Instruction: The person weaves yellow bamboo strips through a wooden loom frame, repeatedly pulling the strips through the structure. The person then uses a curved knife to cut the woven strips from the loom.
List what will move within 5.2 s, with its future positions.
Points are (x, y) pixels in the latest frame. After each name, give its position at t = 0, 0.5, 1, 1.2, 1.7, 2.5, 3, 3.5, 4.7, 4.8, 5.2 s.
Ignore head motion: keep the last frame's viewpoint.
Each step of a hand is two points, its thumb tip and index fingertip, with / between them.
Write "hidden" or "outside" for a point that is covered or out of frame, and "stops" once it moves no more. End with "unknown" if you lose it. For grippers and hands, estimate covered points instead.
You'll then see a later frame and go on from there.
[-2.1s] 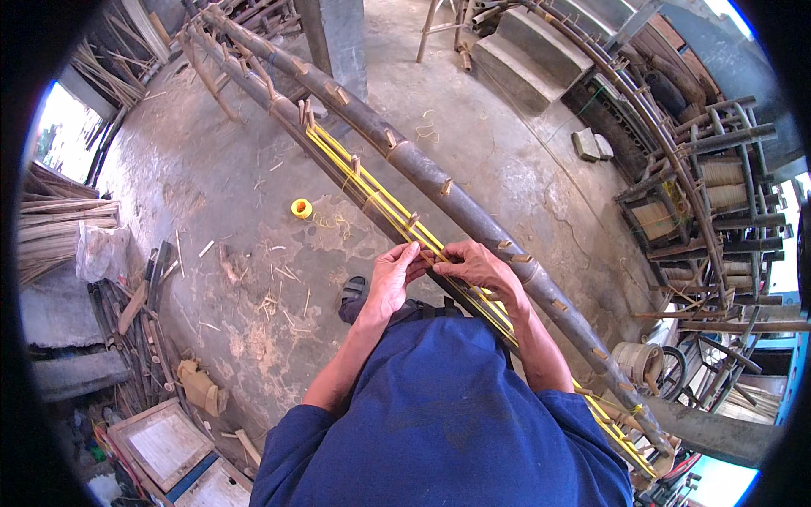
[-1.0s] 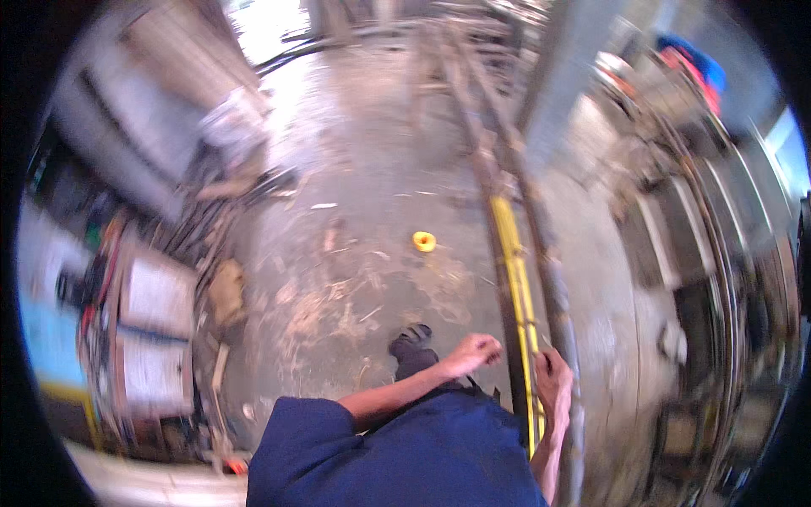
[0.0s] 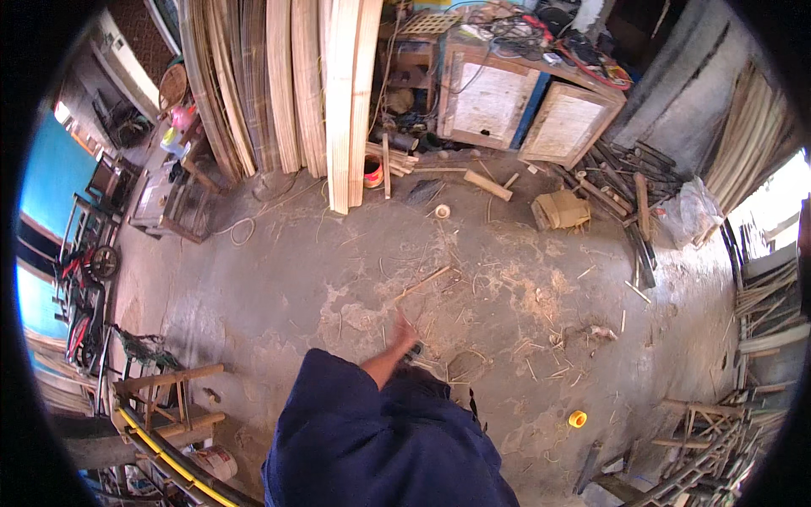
left hand: (415, 332)/(398, 312) (350, 256)/(329, 234) (360, 194)/(334, 174) (356, 186)/(334, 164) (371, 155)/(350, 141) (355, 83)/(333, 71) (357, 34)/(346, 20) outside outside outside outside
right hand: (482, 445)/(479, 445) (486, 389)/(483, 389) (484, 349)/(483, 352) (489, 327)/(486, 331) (507, 276)/(503, 279) (485, 219)/(484, 222) (468, 175)/(469, 181) (474, 138)/(475, 143) (479, 116)/(480, 123) stops

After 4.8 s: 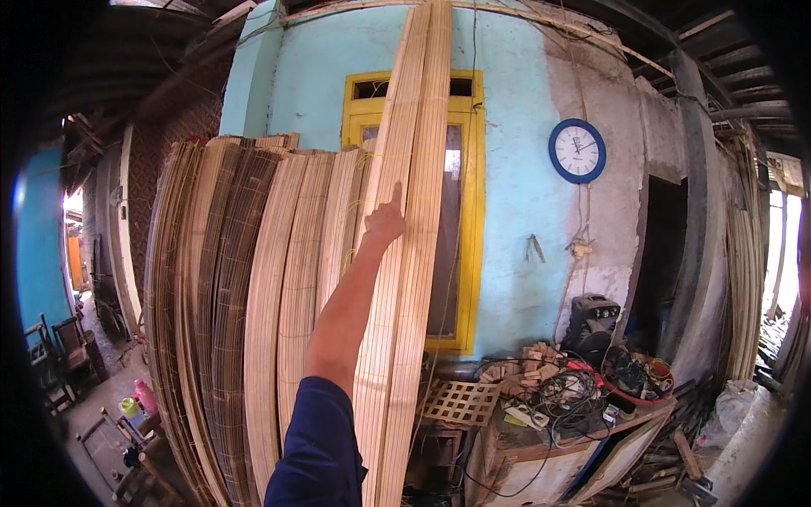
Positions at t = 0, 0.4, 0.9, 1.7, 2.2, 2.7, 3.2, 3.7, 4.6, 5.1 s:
left hand: (398, 222)/(395, 183) (410, 203)/(405, 160) (421, 190)/(412, 140) (444, 160)/(420, 102) (447, 139)/(419, 70) (440, 180)/(415, 112) outside unknown

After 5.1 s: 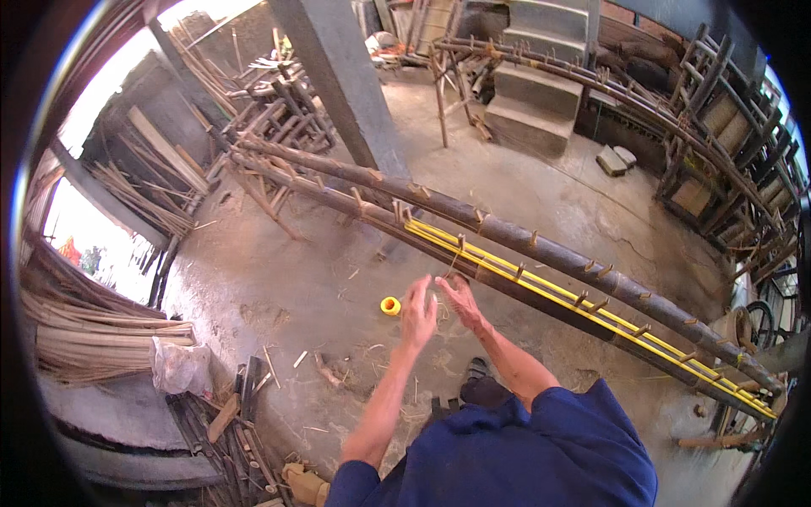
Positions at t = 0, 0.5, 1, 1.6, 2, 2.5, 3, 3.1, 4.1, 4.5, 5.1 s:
thin yellow string: (449, 270) (458, 229) (583, 286) (707, 403) (748, 409) (765, 397) (757, 393) (753, 390) (734, 412) (726, 391) (758, 390)
left hand: (433, 299)/(427, 279) (443, 243)/(441, 228) (539, 234)/(530, 234) (693, 302)/(682, 300) (732, 337)/(723, 335) (742, 361)/(737, 358) (730, 378)/(724, 377) (726, 375)/(720, 376) (720, 417)/(726, 394) (716, 375)/(712, 368) (720, 375)/(711, 378)
right hand: (442, 278)/(447, 272) (487, 225)/(476, 229) (621, 346)/(610, 353) (700, 485)/(694, 484) unknown

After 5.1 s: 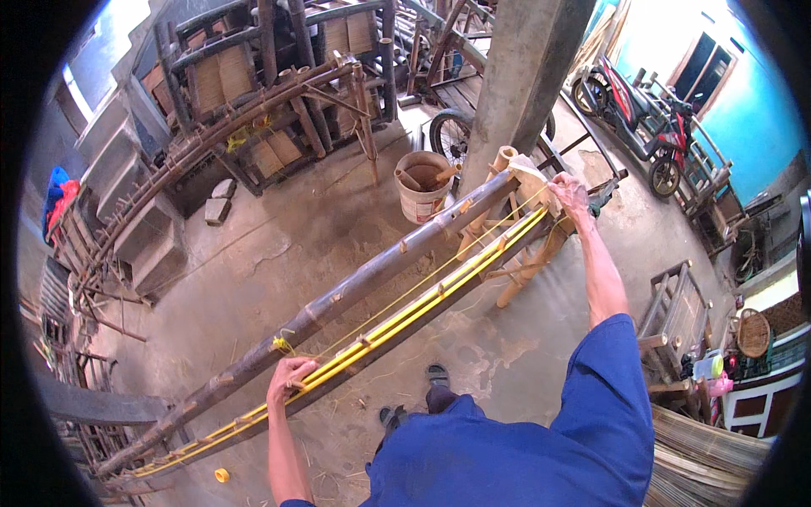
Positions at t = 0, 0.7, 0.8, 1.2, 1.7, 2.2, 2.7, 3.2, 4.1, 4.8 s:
thin yellow string: (431, 275) (486, 303) (430, 339) (273, 487) (199, 503) (145, 481) (139, 470) (165, 479) (348, 375) (438, 258)
left hand: (314, 363)/(315, 369) (288, 383)/(284, 374) (287, 415)/(284, 407) (274, 490)/(277, 468) (197, 498)/(201, 495) (149, 480)/(154, 481) (142, 475)/(148, 478) (143, 458)/(146, 458) (248, 364)/(244, 366) (311, 335)/(311, 343)
right hand: (551, 187)/(556, 185) (463, 325)/(458, 328) (395, 371)/(393, 382) (247, 504)/outside outside (140, 484)/(143, 486) (137, 467)/(138, 469) outside (487, 384)/(492, 376) (544, 195)/(547, 195)

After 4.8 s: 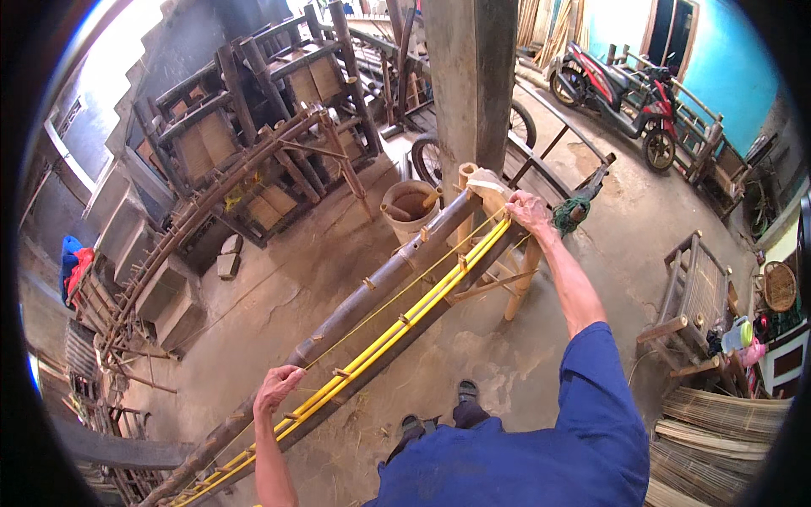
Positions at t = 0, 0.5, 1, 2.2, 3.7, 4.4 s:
thin yellow string: (405, 289) (399, 321) (365, 417) (406, 321) outside (170, 499)
left hand: (302, 373)/(304, 379) (291, 370)/(301, 372) (344, 433)/(306, 426) (309, 396)/(310, 392) outside (177, 506)/outside
right hand: (510, 205)/(514, 204) (511, 260)/(511, 265) (353, 466)/(350, 460) (521, 223)/(526, 226) outside (163, 493)/(164, 493)

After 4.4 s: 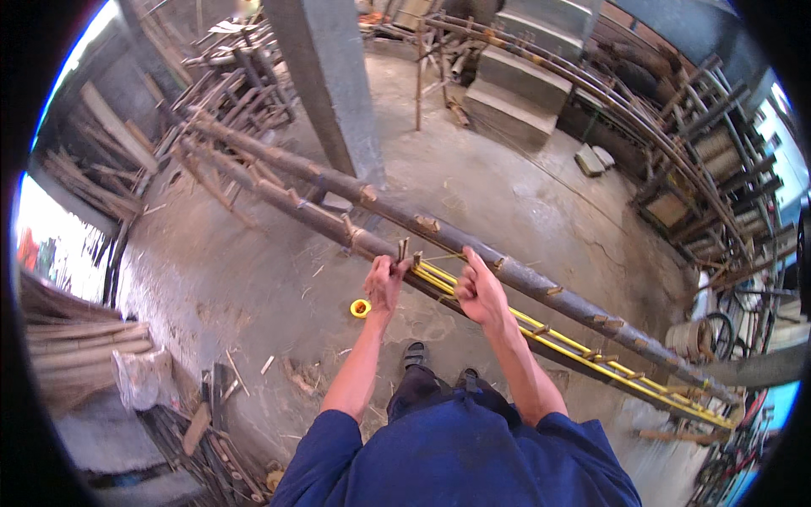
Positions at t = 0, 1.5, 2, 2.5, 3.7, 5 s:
thin yellow string: (440, 257) (707, 426) (717, 414) (708, 413) (715, 411) (687, 432)
left hand: (406, 264)/(394, 268) (693, 386)/(688, 386) (698, 398)/(693, 397) (696, 387)/(687, 392) (690, 398)/(681, 395) (667, 414)/(666, 410)
right hand: (471, 255)/(465, 253) (713, 463)/(710, 463) (733, 431)/(732, 431) (724, 429)/(721, 432) (734, 424)/(731, 425) (674, 425)/(670, 428)

